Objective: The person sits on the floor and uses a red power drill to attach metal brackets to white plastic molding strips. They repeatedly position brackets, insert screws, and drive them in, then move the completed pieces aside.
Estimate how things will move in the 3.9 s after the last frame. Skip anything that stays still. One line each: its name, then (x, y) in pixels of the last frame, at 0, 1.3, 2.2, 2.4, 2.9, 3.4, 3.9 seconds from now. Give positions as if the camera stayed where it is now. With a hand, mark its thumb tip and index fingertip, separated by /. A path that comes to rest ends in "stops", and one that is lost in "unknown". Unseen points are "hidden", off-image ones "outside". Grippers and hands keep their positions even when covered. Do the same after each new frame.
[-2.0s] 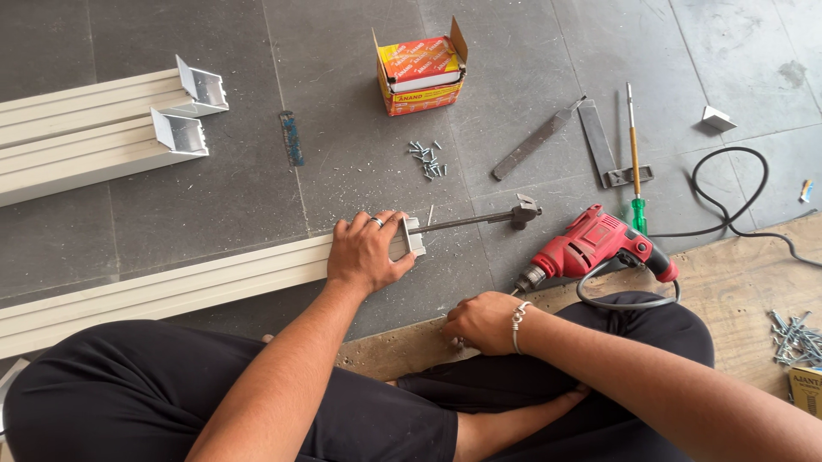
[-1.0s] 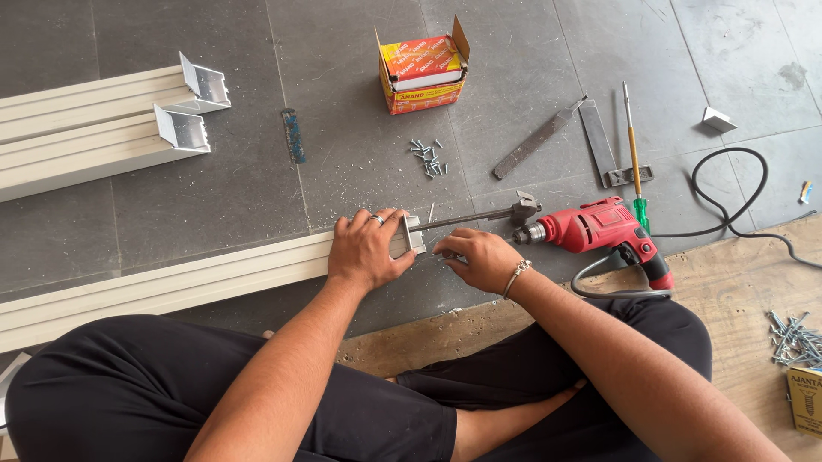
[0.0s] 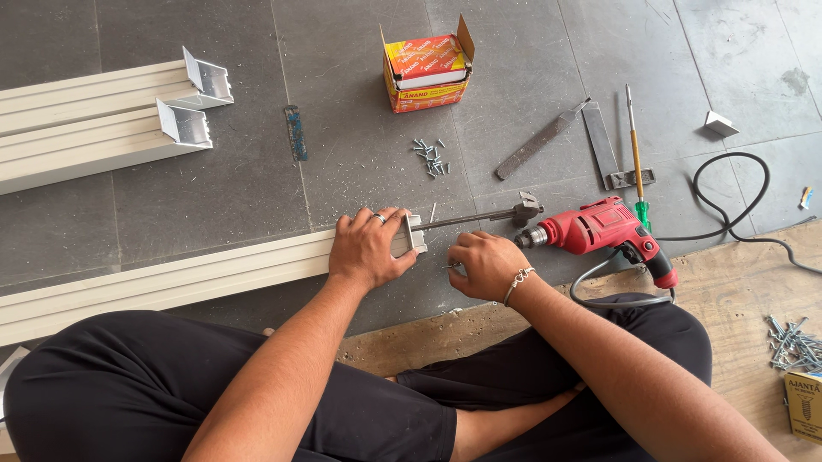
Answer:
red power drill: (604, 228) (581, 229) (588, 235) (650, 219) (737, 171) (739, 83) (623, 175)
right hand: (452, 272)/(456, 264) (592, 175)/(590, 169) (591, 190)/(598, 214) (664, 178)/(641, 199) (784, 191)/(741, 156) (679, 124)/(685, 66) (604, 231)/(567, 147)

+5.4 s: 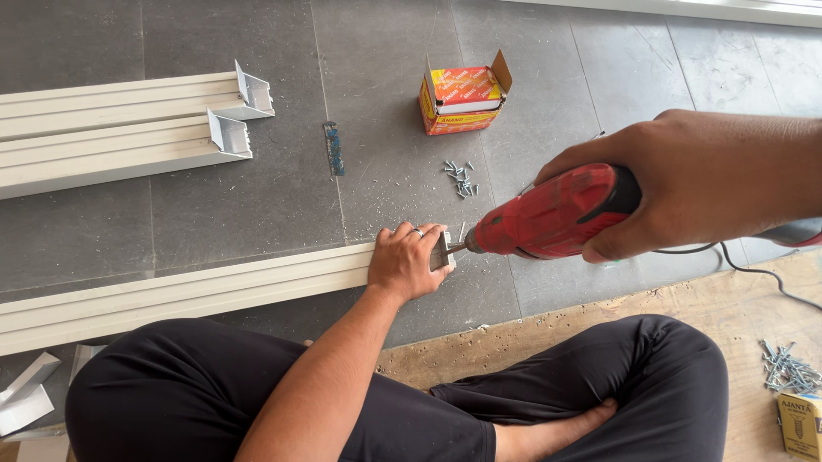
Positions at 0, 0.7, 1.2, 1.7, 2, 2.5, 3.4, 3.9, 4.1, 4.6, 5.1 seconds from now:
red power drill: (560, 213) (556, 216) (544, 226) (534, 235) (534, 232) (532, 229) (524, 233) (503, 266) (527, 235) (665, 261) (607, 298)
left hand: (447, 272)/(442, 227) (446, 271)/(443, 226) (443, 268)/(443, 227) (443, 268)/(441, 228) (442, 269)/(442, 229) (442, 269)/(442, 229) (442, 269)/(442, 228) (442, 267)/(441, 227) (444, 271)/(444, 230) (435, 281)/(420, 232) (435, 280)/(421, 235)
right hand: (594, 264)/(554, 190) (587, 263)/(546, 190) (573, 274)/(525, 204) (571, 281)/(521, 212) (572, 280)/(524, 208) (571, 276)/(527, 215) (559, 280)/(514, 219) (575, 282)/(531, 252) (572, 271)/(531, 215) (664, 267)/(668, 246) (603, 316)/(601, 289)

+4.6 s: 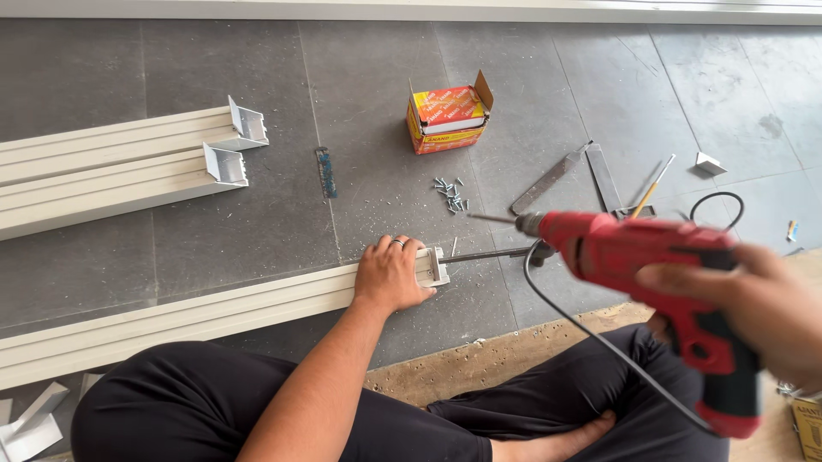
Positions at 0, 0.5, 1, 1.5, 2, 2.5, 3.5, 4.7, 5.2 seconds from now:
red power drill: (649, 269) (595, 310) (611, 309) (642, 235) (614, 252) (596, 246) (526, 256) (509, 261) (509, 261)
metal try square: (605, 185) (605, 185) (605, 185) (605, 185) (605, 185) (605, 185) (605, 185) (586, 200) (592, 193)
left hand: (430, 297)/(413, 249) (430, 297)/(414, 252) (441, 290)/(424, 237) (463, 247)/(461, 252) (468, 260)/(459, 249) (475, 274)/(472, 260) (392, 323)/(402, 271) (398, 321)/(381, 265) (399, 316)/(381, 266)
right hand: (646, 276)/(652, 254) (587, 328)/(587, 300) (615, 323)/(616, 306) (663, 235)/(620, 219) (632, 256)/(593, 245) (611, 251)/(571, 236) (552, 257)/(528, 241) (600, 223)/(614, 207) (585, 216)/(607, 228)

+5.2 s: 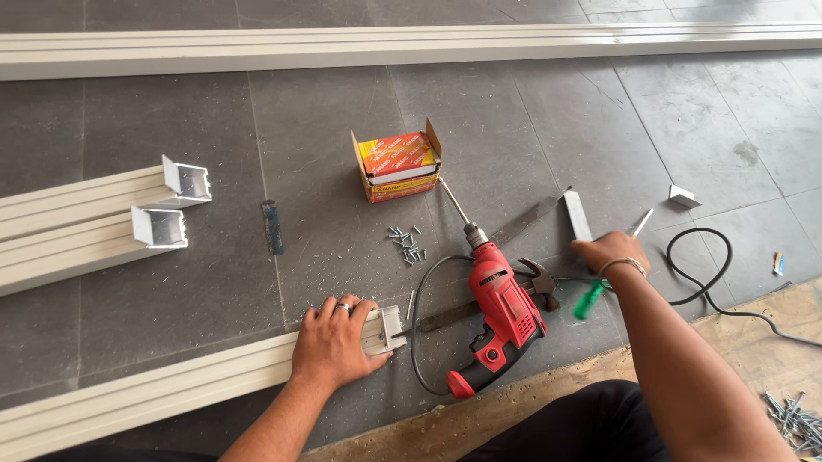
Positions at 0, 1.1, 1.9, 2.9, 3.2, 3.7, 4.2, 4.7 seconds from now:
metal try square: (579, 223) (496, 329) (434, 335) (435, 337) (433, 336) (419, 345) (407, 347) (545, 271)
left hand: (385, 359)/(366, 307) (381, 360)/(364, 302) (378, 359)/(363, 299) (394, 345)/(384, 284) (394, 347)/(387, 285) (393, 344)/(387, 285) (391, 346)/(386, 287) (385, 359)/(370, 289)
right hand: (575, 246)/(598, 257) (517, 307)/(526, 296) (445, 336)/(454, 301) (460, 338)/(478, 300) (463, 332)/(475, 294) (449, 340)/(460, 309) (440, 340)/(448, 306) (549, 264)/(568, 239)

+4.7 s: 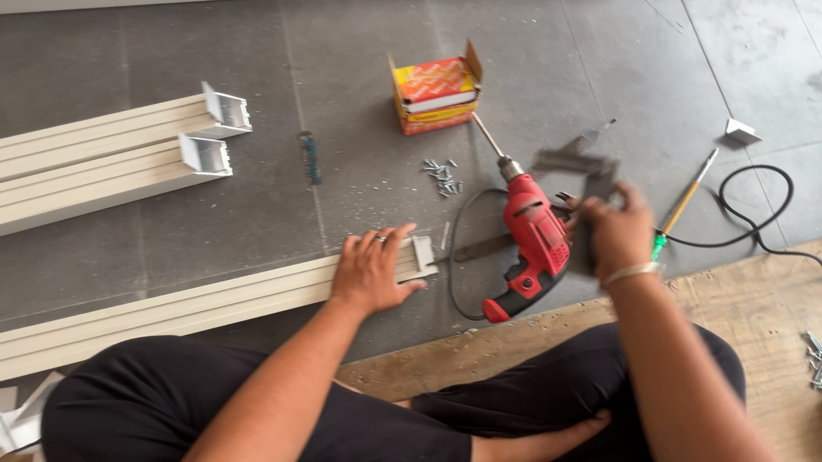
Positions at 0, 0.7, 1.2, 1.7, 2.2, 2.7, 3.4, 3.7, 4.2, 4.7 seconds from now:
red power drill: (534, 237) (534, 237) (536, 224) (620, 177) (633, 223) (540, 262) (624, 233) (591, 223) (483, 221) (456, 215)
metal try square: (592, 195) (638, 185) (565, 174) (565, 174) (565, 174) (565, 174) (565, 174) (565, 174) hidden hidden
small silver screw: hidden hidden (422, 168) (407, 170) (329, 168) (307, 168) (376, 196) (397, 230) (404, 244) (412, 242)
left hand: (421, 290)/(407, 225) (413, 252)/(404, 226) (426, 173)/(421, 160) (409, 164)/(400, 165) (322, 173)/(336, 165) (300, 165)/(312, 165) (372, 213)/(385, 204) (370, 250)/(397, 232) (387, 265)/(410, 240) (395, 268)/(410, 238)
right hand: (589, 200)/(610, 176) (604, 194)/(625, 191) (544, 235)/(535, 238) (623, 210)/(614, 193) (669, 284)/(628, 201) (589, 307)/(560, 247) (676, 281)/(652, 193) (630, 271)/(620, 186) (546, 266)/(519, 183) (529, 253)/(501, 176)

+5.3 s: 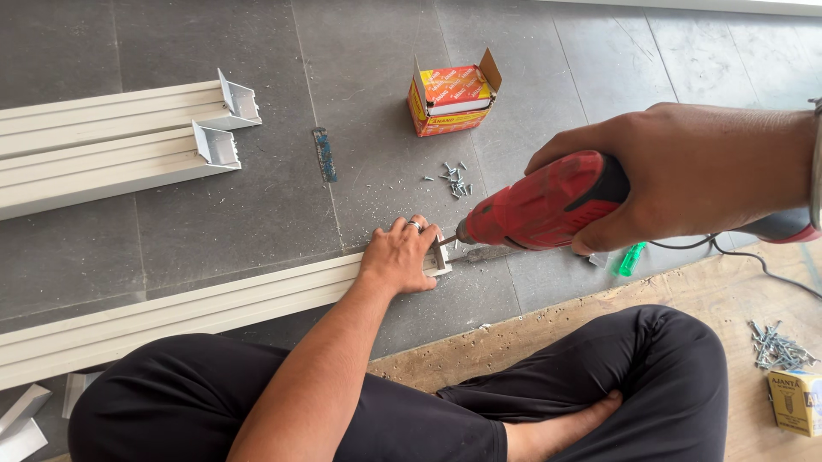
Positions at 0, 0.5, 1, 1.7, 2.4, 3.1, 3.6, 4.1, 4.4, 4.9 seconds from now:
red power drill: (546, 205) (546, 208) (541, 213) (537, 220) (533, 220) (520, 231) (522, 221) (512, 228) (515, 221) (560, 201)
left hand: (428, 287)/(431, 228) (425, 289)/(431, 232) (423, 288)/(425, 231) (426, 287)/(427, 229) (423, 290)/(426, 236) (423, 288)/(425, 236) (422, 291)/(424, 234) (424, 288)/(423, 236) (421, 288)/(419, 239) (407, 293)/(395, 235)
right hand: (574, 258)/(544, 176) (571, 257)/(540, 179) (570, 263)/(536, 181) (566, 267)/(525, 192) (566, 268)/(522, 194) (560, 275)/(505, 203) (552, 266)/(515, 194) (553, 270)/(495, 206) (539, 270)/(495, 196) (584, 235)/(551, 179)

